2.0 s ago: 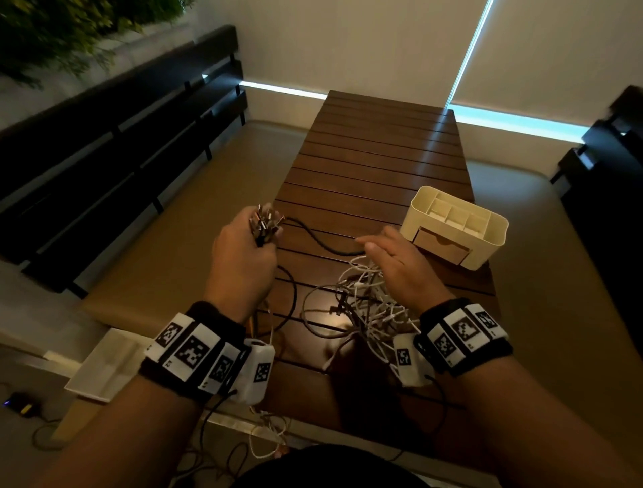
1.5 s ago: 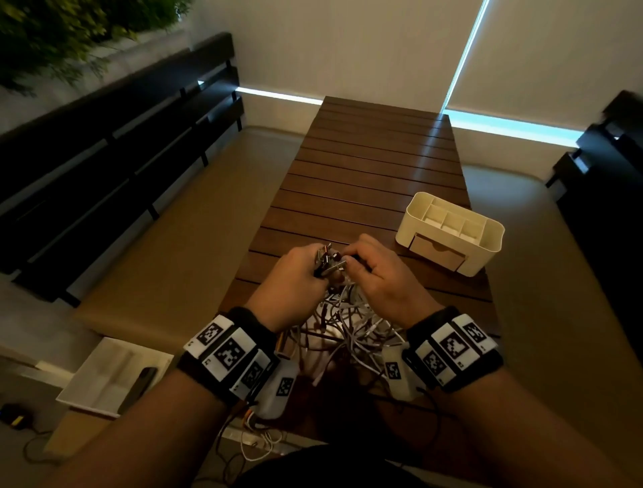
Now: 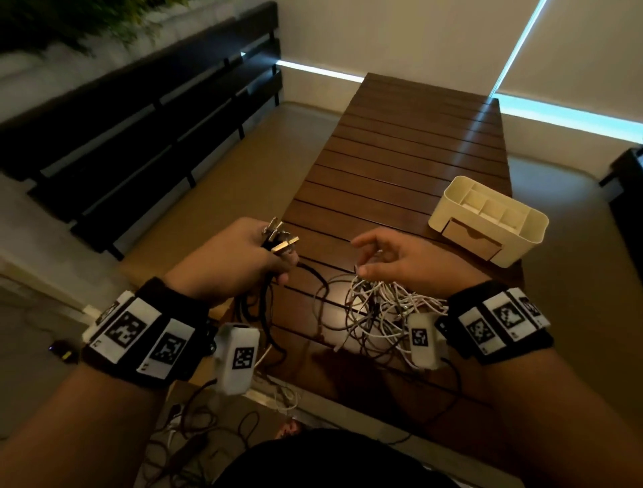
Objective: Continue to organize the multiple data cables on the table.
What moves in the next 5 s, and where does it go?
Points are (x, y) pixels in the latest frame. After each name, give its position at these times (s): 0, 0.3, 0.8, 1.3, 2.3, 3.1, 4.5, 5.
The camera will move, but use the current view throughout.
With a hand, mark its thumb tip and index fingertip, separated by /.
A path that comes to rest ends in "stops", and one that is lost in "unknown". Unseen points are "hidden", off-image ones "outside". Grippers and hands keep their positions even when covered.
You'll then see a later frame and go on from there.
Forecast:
bundle of data cables with plugs: (273, 257) (272, 272) (265, 254) (298, 254) (340, 281) (348, 256) (349, 256) (319, 246)
white data cable: hidden hidden hidden hidden hidden (416, 273) (360, 246) (359, 266)
left hand: (290, 259)/(291, 264) (296, 268)/(293, 274) (284, 231)/(286, 234) (313, 222)/(322, 213) (368, 260)/(368, 263) (364, 231)/(366, 233) (350, 226)/(358, 227) (316, 209)/(324, 210)
right hand: (355, 271)/(348, 245) (311, 294)/(314, 299) (334, 348)/(336, 312) (294, 304)/(302, 340) (367, 242)/(361, 236) (423, 272)/(418, 265) (371, 254)/(358, 246) (392, 275)/(391, 285)

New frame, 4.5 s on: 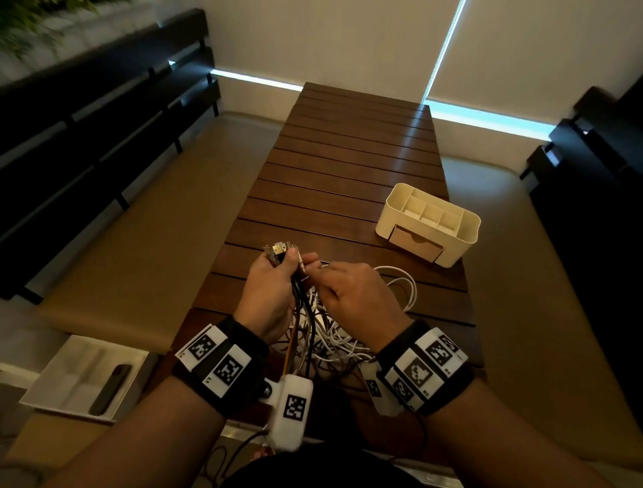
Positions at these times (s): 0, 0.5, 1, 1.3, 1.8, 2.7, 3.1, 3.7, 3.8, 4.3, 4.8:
bundle of data cables with plugs: (293, 282) (259, 275) (295, 287) (253, 279) (250, 291) (237, 285) (286, 289) (226, 276) (234, 280) (284, 277) (241, 273)
white data cable: (303, 270) (305, 290) (341, 259) (302, 257) (305, 301) (295, 252) (316, 280) (292, 249) (300, 245) (320, 274) (309, 247)
left hand: (291, 249)/(300, 250) (252, 237)/(261, 236) (332, 287)/(317, 289) (282, 263)/(274, 271) (286, 278)/(274, 279) (273, 274)/(264, 264) (322, 290)/(318, 275) (258, 240)/(250, 255) (268, 263)/(258, 276) (317, 270)/(313, 267) (277, 241)/(270, 259)
right hand: (315, 278)/(301, 270) (340, 295)/(341, 304) (325, 267)/(327, 259) (331, 264)/(328, 273) (354, 277)/(355, 283) (359, 264)/(354, 269) (320, 280)/(314, 282) (351, 270)/(347, 281) (361, 262)/(352, 271) (320, 272)/(323, 283) (353, 276)/(345, 295)

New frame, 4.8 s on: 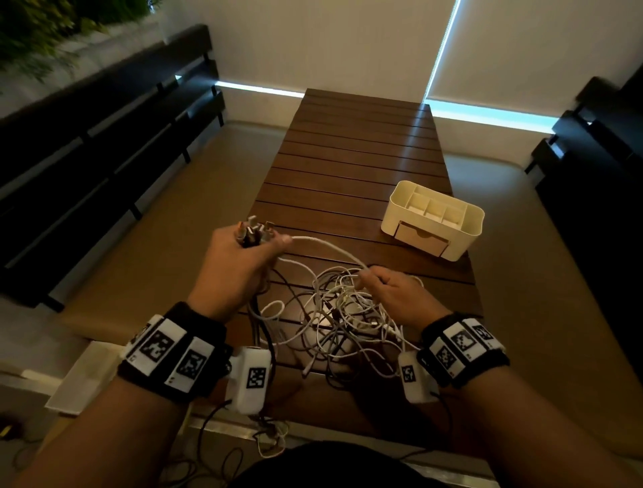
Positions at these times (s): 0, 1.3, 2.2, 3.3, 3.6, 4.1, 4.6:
bundle of data cables with plugs: (254, 267) (251, 287) (279, 309) (315, 333) (311, 330) (280, 335) (274, 342)
white data cable: (316, 241) (300, 268) (284, 367) hidden hidden hidden hidden
left hand: (286, 237)/(280, 253) (281, 270)/(280, 273) (313, 285)/(311, 286) (341, 318)/(345, 308) (334, 323)/(340, 313) (297, 319)/(304, 306) (290, 325)/(298, 312)
right hand: (360, 269)/(353, 288) (330, 306)/(336, 333) (304, 369)/(310, 308) (340, 298)/(327, 283) (330, 298)/(316, 285) (345, 338)/(355, 295) (342, 340)/(344, 313)

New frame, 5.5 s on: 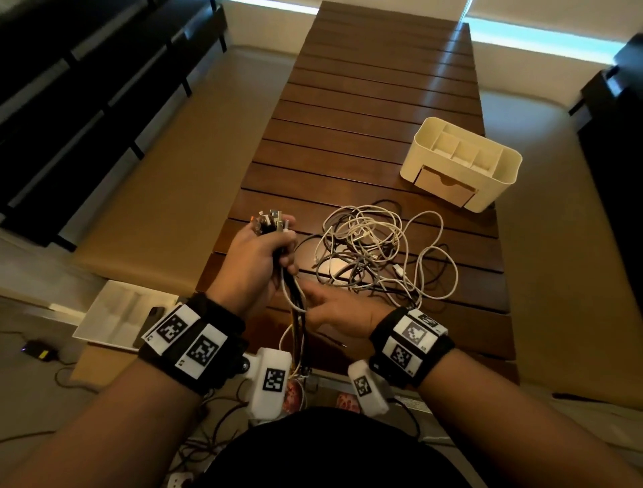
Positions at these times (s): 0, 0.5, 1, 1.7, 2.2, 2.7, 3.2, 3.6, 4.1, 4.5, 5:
bundle of data cables with plugs: (284, 267) (305, 292) (310, 290) (307, 293) (319, 289) (321, 290) (319, 277) (320, 283) (316, 274) (304, 260) (276, 267)
white data cable: hidden hidden (405, 272) (403, 278) (399, 280) (343, 243) (341, 250) (333, 260) (328, 260) (331, 277) (332, 283)
left hand: (292, 236)/(295, 222) (317, 273)/(322, 259) (326, 270)/(332, 258) (321, 274)/(327, 261) (338, 269)/(342, 257) (339, 269)/(345, 266) (327, 252)/(331, 248) (333, 255)/(333, 252) (325, 247)/(329, 245) (315, 222)/(315, 222) (286, 224)/(293, 224)
right hand: (300, 327)/(274, 297) (309, 351)/(312, 349) (405, 256)/(407, 261) (415, 282)/(412, 285) (409, 266)/(408, 271) (352, 248)/(346, 234) (350, 255)/(348, 254) (335, 262)/(331, 255) (332, 271)/(324, 254) (338, 284)/(349, 280) (375, 280)/(379, 292)

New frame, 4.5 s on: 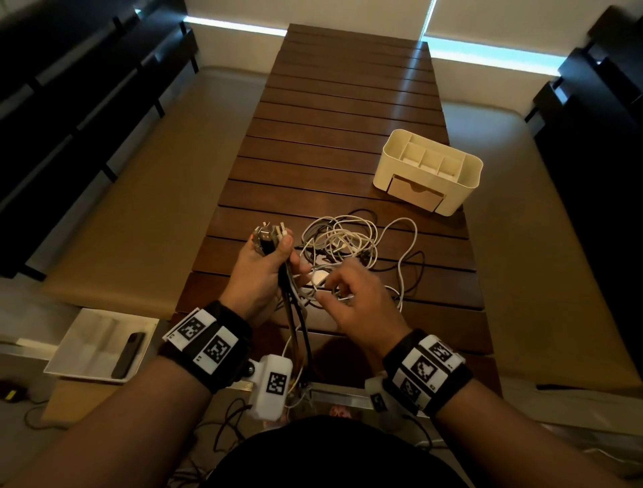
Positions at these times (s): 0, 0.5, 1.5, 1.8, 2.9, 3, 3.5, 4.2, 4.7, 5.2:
bundle of data cables with plugs: (282, 272) (255, 281) (263, 288) (268, 281) (247, 273) (259, 275) (238, 267) (273, 268) (235, 261) (264, 265)
white data cable: (309, 287) (312, 293) (316, 260) (312, 275) (288, 286) (294, 282) (303, 245) (307, 257) (293, 245) (308, 249)
left hand: (290, 234)/(291, 235) (262, 238)/(269, 238) (301, 282)/(280, 294) (299, 263)/(287, 268) (265, 243)/(267, 238) (282, 247)/(284, 240) (269, 238)/(268, 242) (302, 258)/(304, 255) (258, 236)/(259, 237) (292, 249)/(289, 247)
right hand: (317, 293)/(328, 289) (354, 287)/(358, 298) (346, 250)/(345, 253) (325, 275)/(327, 278) (340, 259)/(345, 265) (328, 272)/(332, 275) (350, 240)/(350, 248) (314, 261)/(317, 264) (346, 249)/(354, 265) (324, 248)/(326, 255)

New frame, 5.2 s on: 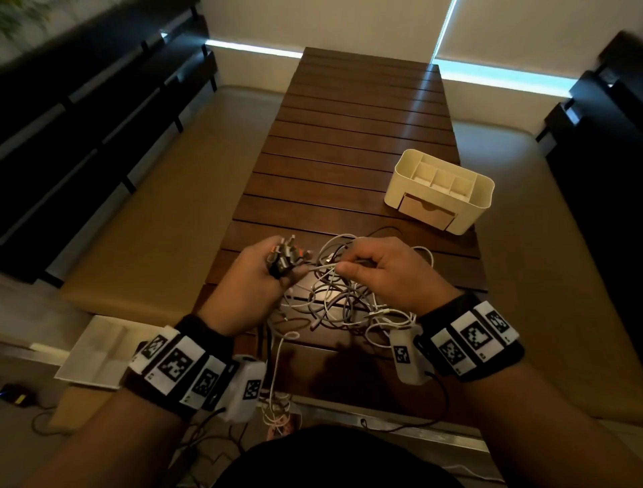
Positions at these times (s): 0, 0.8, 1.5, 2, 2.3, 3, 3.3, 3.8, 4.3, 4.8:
bundle of data cables with plugs: (278, 282) (248, 284) (224, 276) (230, 278) (281, 289) (270, 289) (278, 310) (263, 327) (257, 323) (248, 316)
white data cable: (321, 267) (306, 244) (300, 265) (300, 264) (306, 303) (309, 278) (299, 327) (284, 359) (301, 377) (288, 375)
left hand: (306, 267)/(303, 265) (268, 257)/(270, 256) (247, 247)/(247, 250) (250, 252)/(250, 247) (306, 276)/(308, 269) (294, 280)/(289, 293) (304, 312)/(300, 320) (289, 315)/(284, 323) (284, 296)/(285, 301) (269, 277)/(269, 281)
right hand: (337, 266)/(339, 273) (363, 240)/(366, 258) (377, 278)/(385, 294) (387, 261)/(393, 281) (335, 280)/(345, 292) (371, 286)/(364, 279) (316, 316)/(307, 297) (315, 331)/(316, 321) (322, 367)/(304, 335) (325, 370)/(325, 363)

